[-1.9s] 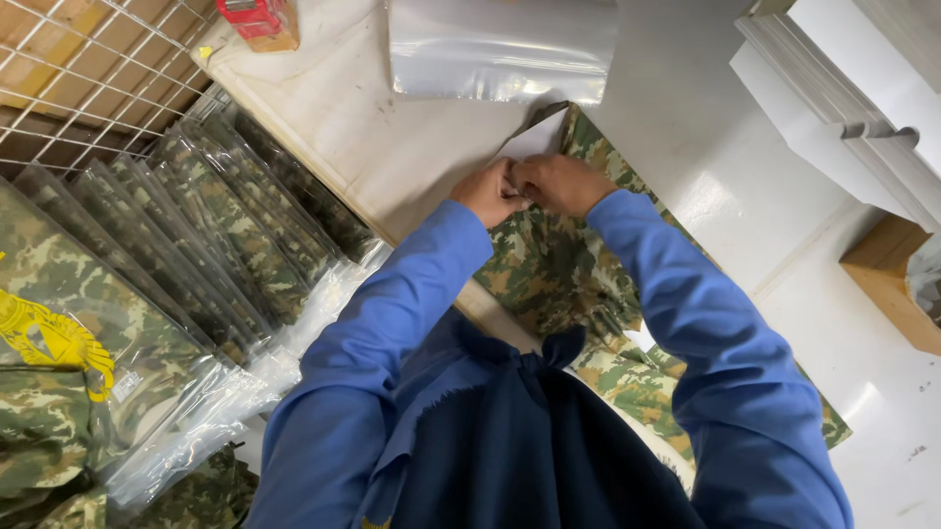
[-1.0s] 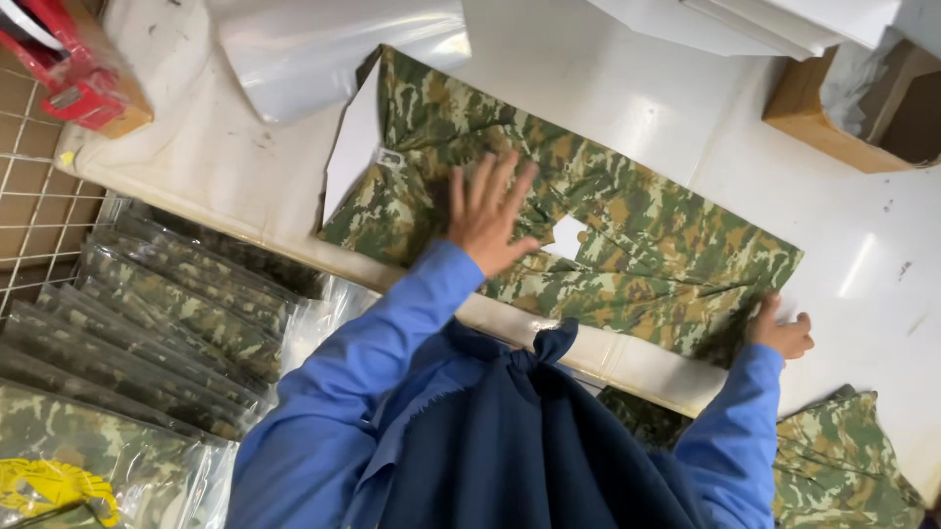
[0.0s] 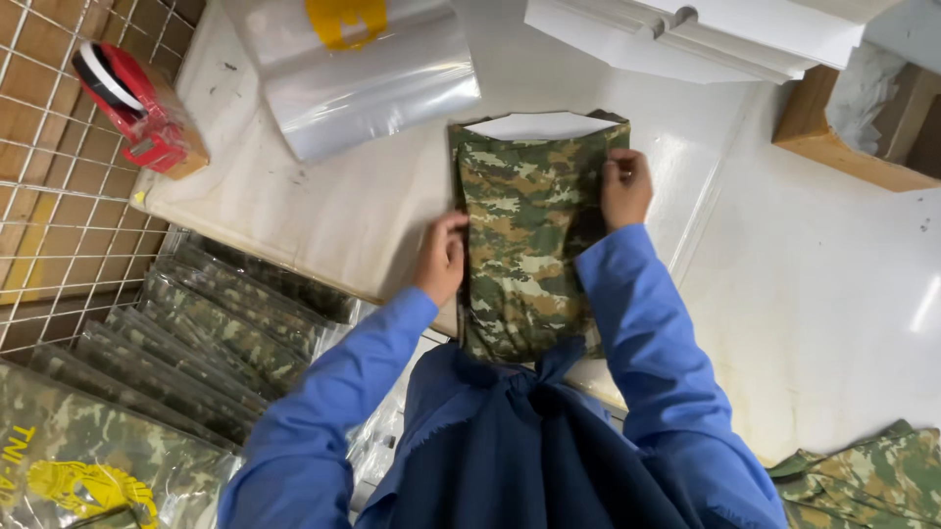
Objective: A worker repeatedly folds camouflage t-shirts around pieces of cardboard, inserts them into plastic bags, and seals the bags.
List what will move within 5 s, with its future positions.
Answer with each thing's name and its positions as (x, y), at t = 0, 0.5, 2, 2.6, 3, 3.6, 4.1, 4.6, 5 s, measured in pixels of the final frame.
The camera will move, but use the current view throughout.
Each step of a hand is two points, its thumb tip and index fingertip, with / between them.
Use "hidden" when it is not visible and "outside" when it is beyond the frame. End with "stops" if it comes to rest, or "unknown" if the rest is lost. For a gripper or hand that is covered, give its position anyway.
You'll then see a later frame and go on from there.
camouflage t-shirt: (529, 242) (547, 233) (582, 222) (608, 254) (596, 258) stops
white cardboard sheet: (537, 128) (545, 127) (620, 134) hidden hidden hidden hidden hidden hidden
left hand: (460, 244)/(467, 217) (497, 140)/(489, 142) (517, 225)/(478, 220) (595, 297)/(609, 263) (525, 253)/(496, 220) (506, 226)/(496, 237) (495, 264)/(496, 258) (486, 265)/(478, 268) (494, 262)/(481, 267)
right hand: (611, 160)/(614, 152) (625, 126)/(634, 126) (757, 176)/(821, 125) (756, 276)/(742, 269) (601, 135)/(603, 124) (594, 120)/(604, 111) (587, 145)/(595, 130) stops

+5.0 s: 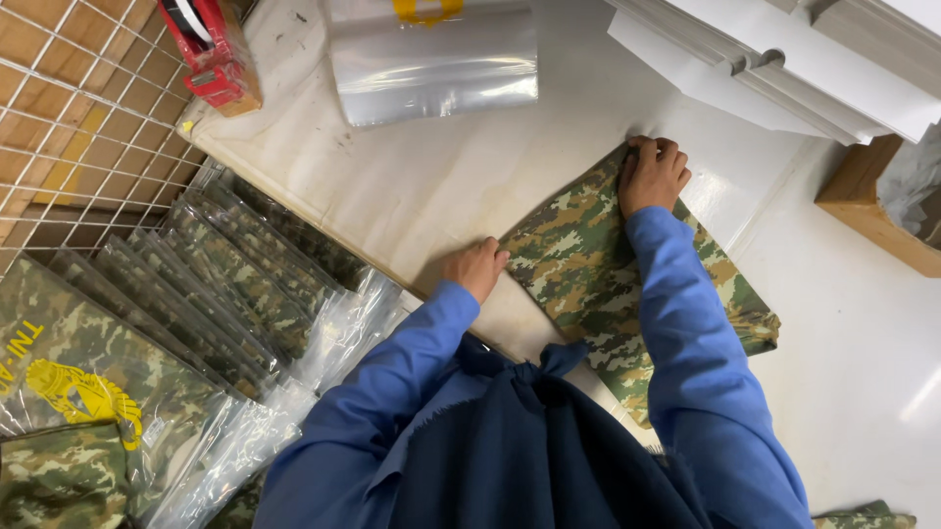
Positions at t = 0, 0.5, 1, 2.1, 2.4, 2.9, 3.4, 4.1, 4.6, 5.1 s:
camouflage t-shirt: (610, 279) (648, 275) (648, 275) (648, 275) (648, 275) (648, 275) (648, 275) (603, 292) (586, 265) (626, 242)
clear plastic bag with yellow emblem: hidden (429, 14) (436, 11) (460, 66) (465, 66) (457, 59) (444, 57) (474, 94) (500, 104) (517, 82)
left hand: (511, 261)/(496, 264) (443, 66)/(434, 43) (453, 37)/(440, 39) (482, 150)/(483, 156) (508, 167)/(501, 165) (496, 145)/(495, 144) (400, 99)/(409, 92) (505, 181)/(523, 162) (472, 210)/(426, 199) (483, 203)/(473, 201)
right hand: (629, 162)/(637, 148) (512, 295)/(505, 253) (510, 299)/(506, 254) (529, 159)/(514, 157) (508, 158)/(506, 174) (505, 153)/(506, 163) (507, 151)/(505, 152) (635, 221)/(638, 220) (650, 189)/(657, 191) (520, 241)/(514, 200)

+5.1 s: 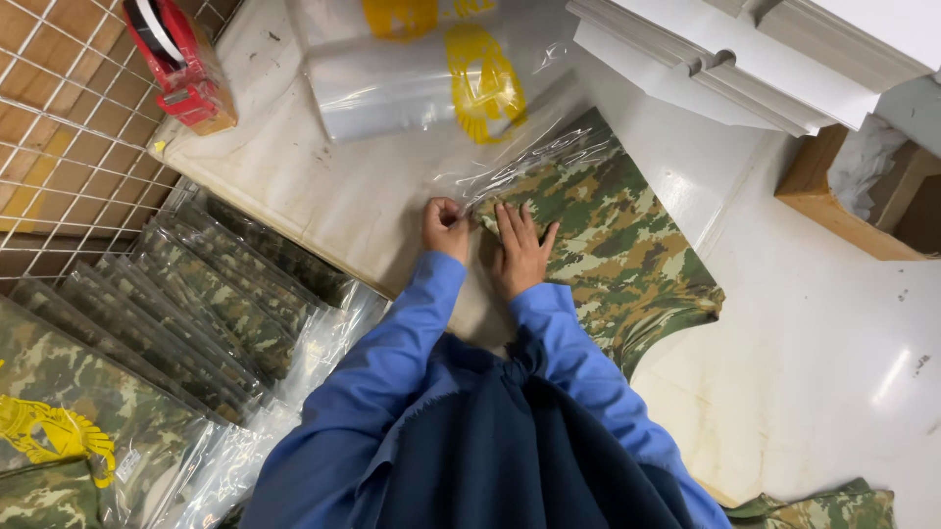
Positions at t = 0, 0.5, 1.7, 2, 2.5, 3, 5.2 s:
camouflage t-shirt: (606, 242) (583, 212) (566, 250) (566, 250) (567, 207) (565, 271) hidden
clear plastic bag with yellow emblem: (493, 96) (450, 102) (580, 168) (564, 255) (560, 222) (561, 262) hidden
left hand: (466, 213)/(456, 211) (462, 230)/(454, 235) (481, 250)/(474, 256) (452, 340)/(449, 340) (457, 332)/(455, 327) (477, 387)/(459, 356) outside
right hand: (504, 248)/(497, 208) (521, 201)/(541, 156) (627, 315)/(631, 313) (590, 424)/(598, 428) (615, 380)/(627, 378) (662, 404)/(659, 377) outside

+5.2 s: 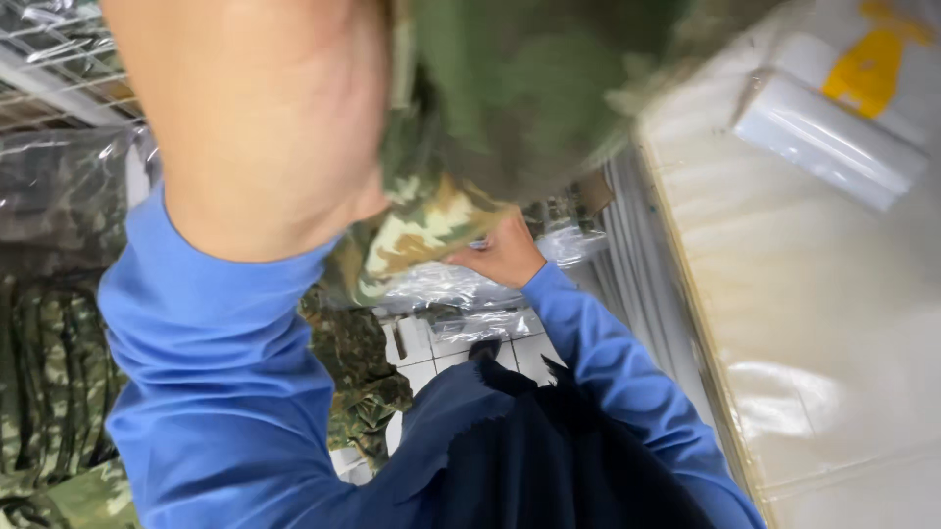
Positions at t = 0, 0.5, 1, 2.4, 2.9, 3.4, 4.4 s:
camouflage t-shirt: (507, 118) outside outside outside outside outside outside
left hand: (339, 171)/(326, 174) (800, 239)/(802, 187) (940, 298)/outside outside (753, 278)/(773, 249) (807, 299)/(834, 287) (799, 286)/(795, 285)
right hand: (440, 264)/(447, 246) outside outside unknown

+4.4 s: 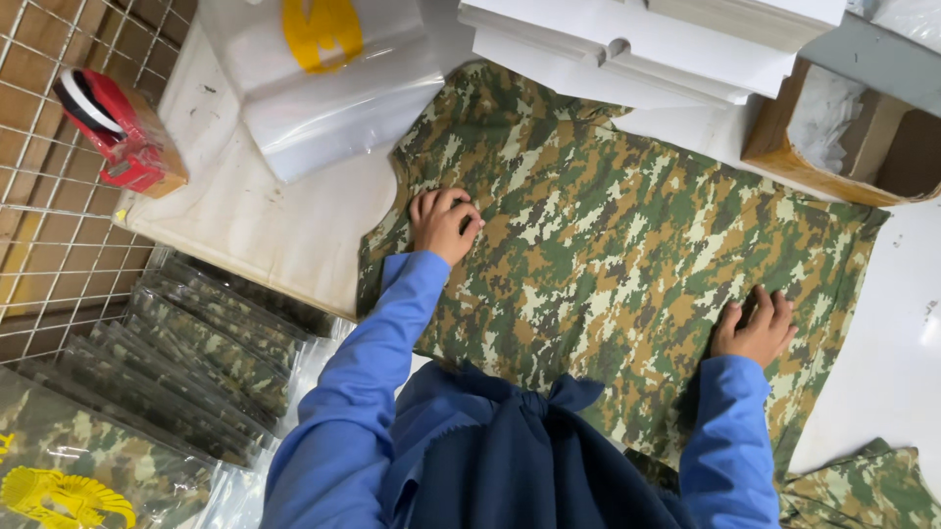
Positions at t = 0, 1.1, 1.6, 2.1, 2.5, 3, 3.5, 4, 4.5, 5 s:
camouflage t-shirt: (603, 264) (536, 295) (536, 295) (536, 295) (536, 295) (536, 295) (536, 295) (536, 295) (536, 295) (537, 215)
white cardboard sheet: hidden hidden outside (602, 179) (565, 252) (514, 248) (488, 249) (480, 240) (487, 230) (475, 273)
left hand: (481, 229)/(477, 233) (455, 266)/(442, 224) (456, 263)/(442, 223) (451, 261)/(439, 222) (377, 201)/(418, 199) (413, 259)/(417, 227) (395, 218)/(392, 215) (388, 226)/(387, 204) (445, 203)/(441, 168) (448, 211)/(439, 170)

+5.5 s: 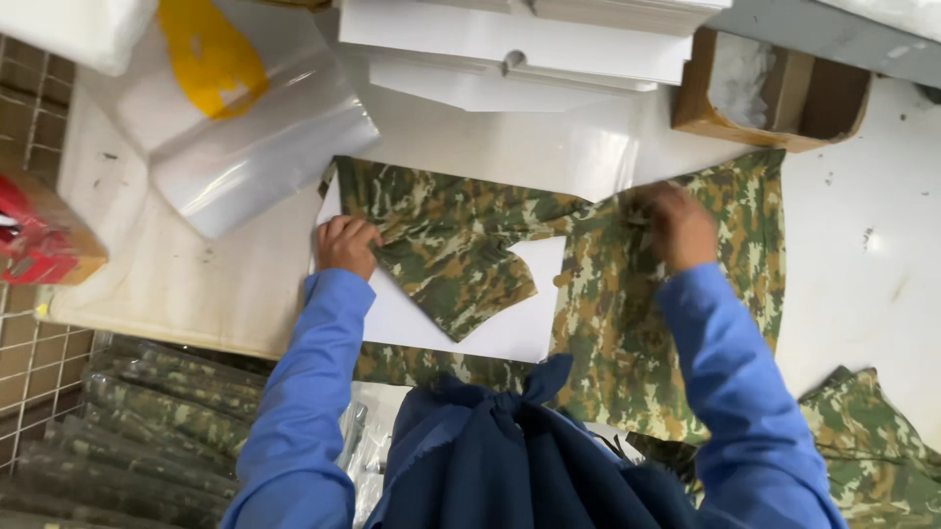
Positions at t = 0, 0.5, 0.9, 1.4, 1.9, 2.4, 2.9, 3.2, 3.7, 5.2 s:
camouflage t-shirt: (588, 287) (631, 272) (625, 314) (497, 383) (467, 493) (451, 466) (596, 320) (699, 368) (687, 469) (566, 240)
white cardboard sheet: (434, 301) (434, 301) (434, 301) (434, 301) (434, 301) (434, 301) (434, 301) (434, 301) (434, 301) (328, 215)
left hand: (373, 246)/(381, 247) (350, 250)/(362, 252) (353, 229)/(366, 230) (385, 292)/(370, 260) (395, 426)/(391, 418) (446, 257)/(435, 224) (500, 346)/(508, 309) (492, 301)/(484, 296) (369, 243)/(345, 225) (369, 263)/(352, 263)
right hand: (639, 233)/(628, 215) (743, 300)/(748, 290) (681, 241)/(708, 217) (469, 332)/(443, 334) (477, 313)/(452, 320) (534, 305)/(521, 306) (715, 402)/(681, 417) (791, 381)/(754, 378) (712, 303)/(744, 286) (716, 82)/(728, 97)

